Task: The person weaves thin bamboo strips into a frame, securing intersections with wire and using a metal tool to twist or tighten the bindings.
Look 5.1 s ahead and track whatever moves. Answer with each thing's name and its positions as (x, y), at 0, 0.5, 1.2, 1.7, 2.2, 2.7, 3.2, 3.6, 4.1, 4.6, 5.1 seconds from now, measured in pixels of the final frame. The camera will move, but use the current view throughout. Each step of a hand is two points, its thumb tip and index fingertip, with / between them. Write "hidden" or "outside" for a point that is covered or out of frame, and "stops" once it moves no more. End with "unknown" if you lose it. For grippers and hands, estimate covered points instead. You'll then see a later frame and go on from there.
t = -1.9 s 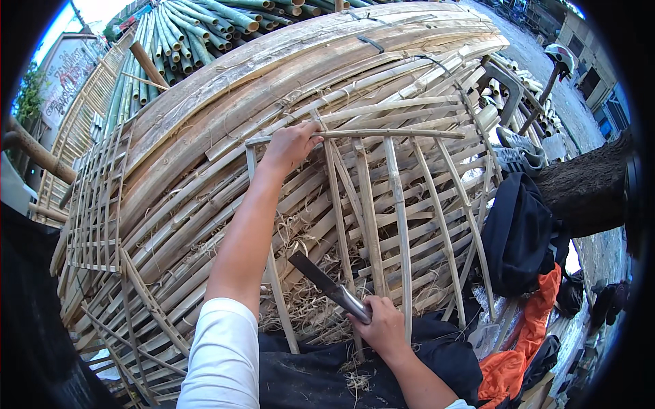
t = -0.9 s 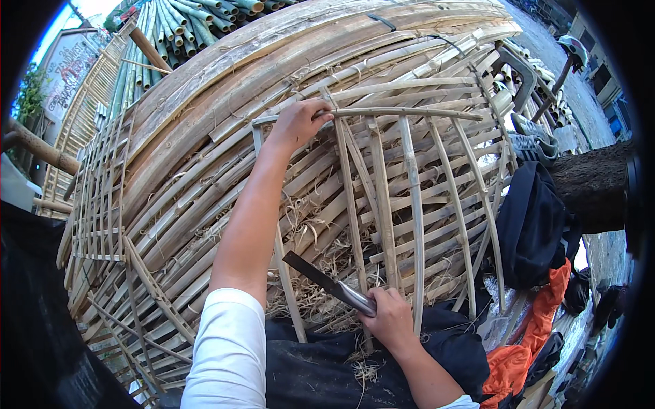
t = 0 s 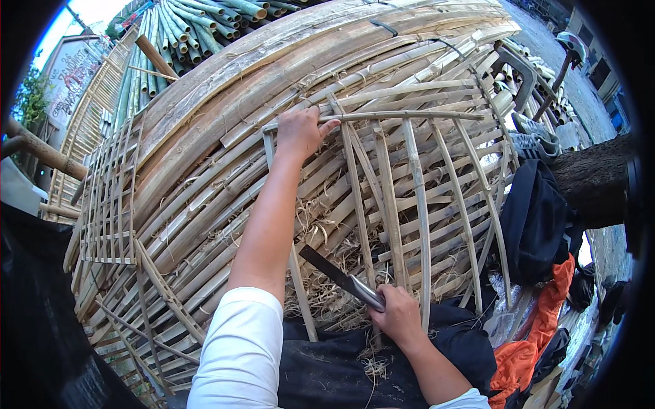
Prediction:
machete with metal handle: (345, 281) (348, 277) (361, 267) (359, 266) stops
left hand: (340, 122)/(313, 121) (344, 122)/(336, 112) stops

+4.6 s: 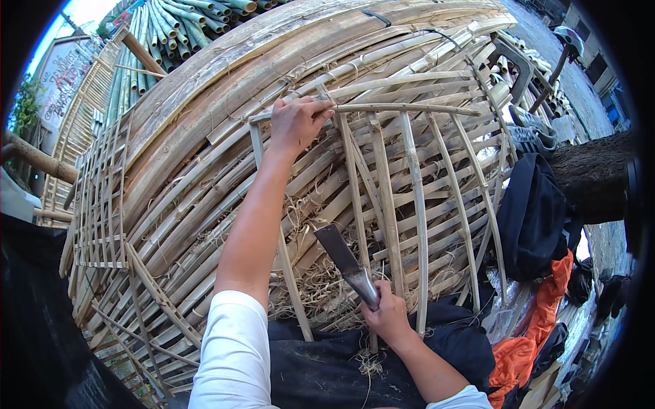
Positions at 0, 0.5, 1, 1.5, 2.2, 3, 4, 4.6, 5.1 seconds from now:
machete with metal handle: (350, 269) (351, 267) (351, 267) (352, 267) (350, 268) (350, 266) (351, 264) (375, 205) (359, 129)
left hand: (332, 113)/(330, 107) (334, 113)/(332, 105) (333, 114)/(331, 106) (331, 113)/(332, 106) (333, 114)/(326, 107) (333, 116)/(327, 107) (337, 113)/(331, 107) (332, 116)/(317, 111) (314, 123)/(314, 110)

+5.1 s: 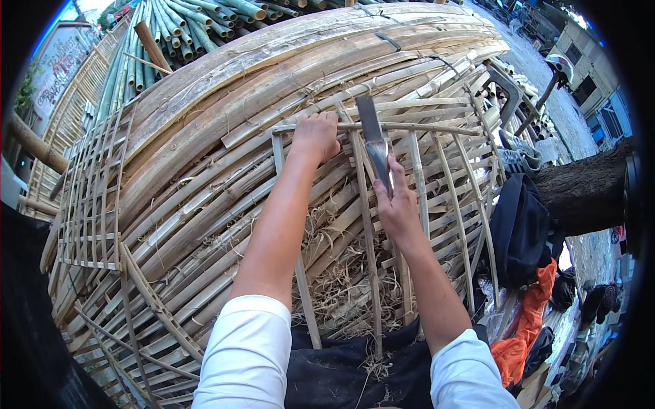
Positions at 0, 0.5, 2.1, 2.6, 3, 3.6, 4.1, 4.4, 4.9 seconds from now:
machete with metal handle: (376, 145) (379, 138) (369, 149) (369, 151) (367, 152) (370, 152) (381, 169) (395, 184) (369, 161)
right hand: (378, 183)/(390, 156) (383, 178)/(391, 157) (377, 182)/(385, 169) (376, 180)/(386, 168) (372, 183)/(382, 173) (377, 184)/(386, 174) (387, 216)/(404, 184) (394, 237)/(408, 207) (375, 207)/(382, 183)

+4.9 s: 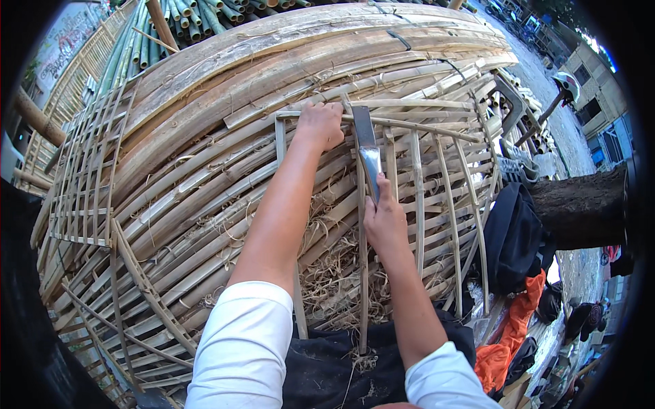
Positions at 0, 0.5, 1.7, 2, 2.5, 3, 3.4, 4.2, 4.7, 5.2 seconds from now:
machete with metal handle: (368, 152) (395, 129) (409, 124) (367, 150) (374, 151) (370, 145) (385, 146) (382, 138) (358, 153) (368, 146)
right hand: (370, 199)/(379, 176) (382, 184)/(394, 163) (390, 184)/(402, 163) (370, 194)/(381, 173) (377, 194)/(387, 173) (369, 193)/(378, 173) (382, 191)/(393, 169) (387, 196)/(400, 177) (366, 202)/(378, 190) (376, 197)/(386, 186)

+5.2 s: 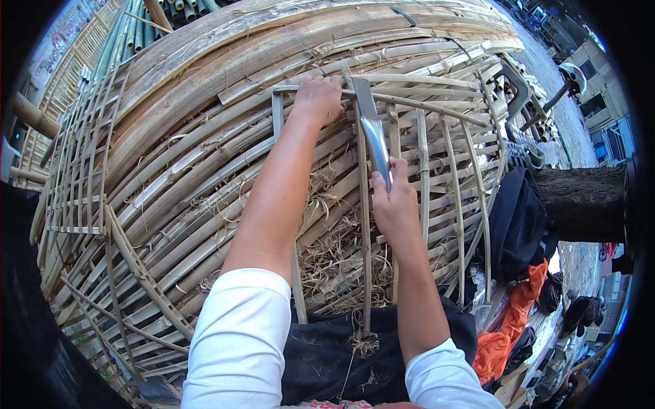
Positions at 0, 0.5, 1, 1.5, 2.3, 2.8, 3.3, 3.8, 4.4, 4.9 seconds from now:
machete with metal handle: (372, 125) (377, 132) (376, 130) (374, 128) (418, 114) (398, 214) (403, 206) (361, 218) (337, 224) (472, 287)
bamboo frame with crossbar and slats: (425, 166) (426, 167) (426, 167) (426, 167) (422, 168) (421, 173) (426, 185) stops
thin bamboo strip: (365, 218) (365, 218) (365, 218) (365, 218) (365, 218) (365, 218) (365, 218) (357, 239) (357, 215) (459, 275)
left hand: (335, 103)/(332, 89) (336, 103)/(334, 87) (337, 106)/(334, 89) (328, 104)/(325, 88) (331, 106)/(329, 89) (331, 108)/(329, 91) (322, 127)/(330, 91) (308, 245)/(293, 213) (286, 225)/(249, 197) (263, 236)/(224, 211)
right hand: (380, 178)/(390, 167) (379, 180)/(389, 160) (377, 180)/(389, 159) (374, 176)/(387, 156) (392, 177)/(411, 156) (394, 272)/(405, 254) (392, 264)/(395, 256) (364, 275)/(380, 261) (363, 274)/(374, 265) (469, 339)/(479, 329)

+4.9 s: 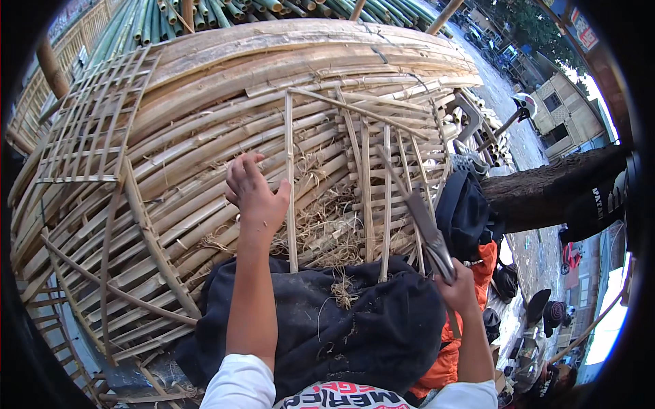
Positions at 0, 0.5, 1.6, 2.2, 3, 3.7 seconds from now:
machete with metal handle: (431, 235) (451, 250) (374, 140) (369, 121) (373, 119) (359, 131)
thin bamboo strip: (420, 225) (432, 218) (428, 206) stops
left hand: (281, 181)/(259, 157) (327, 121)/(324, 101) (329, 109)/(317, 101) (318, 115)/(316, 104) stops
right hand: (437, 278)/(444, 270) (454, 280)/(459, 278) (374, 174)/(386, 159) (361, 154)/(371, 149) (361, 150)/(371, 149) (360, 160)/(371, 158)

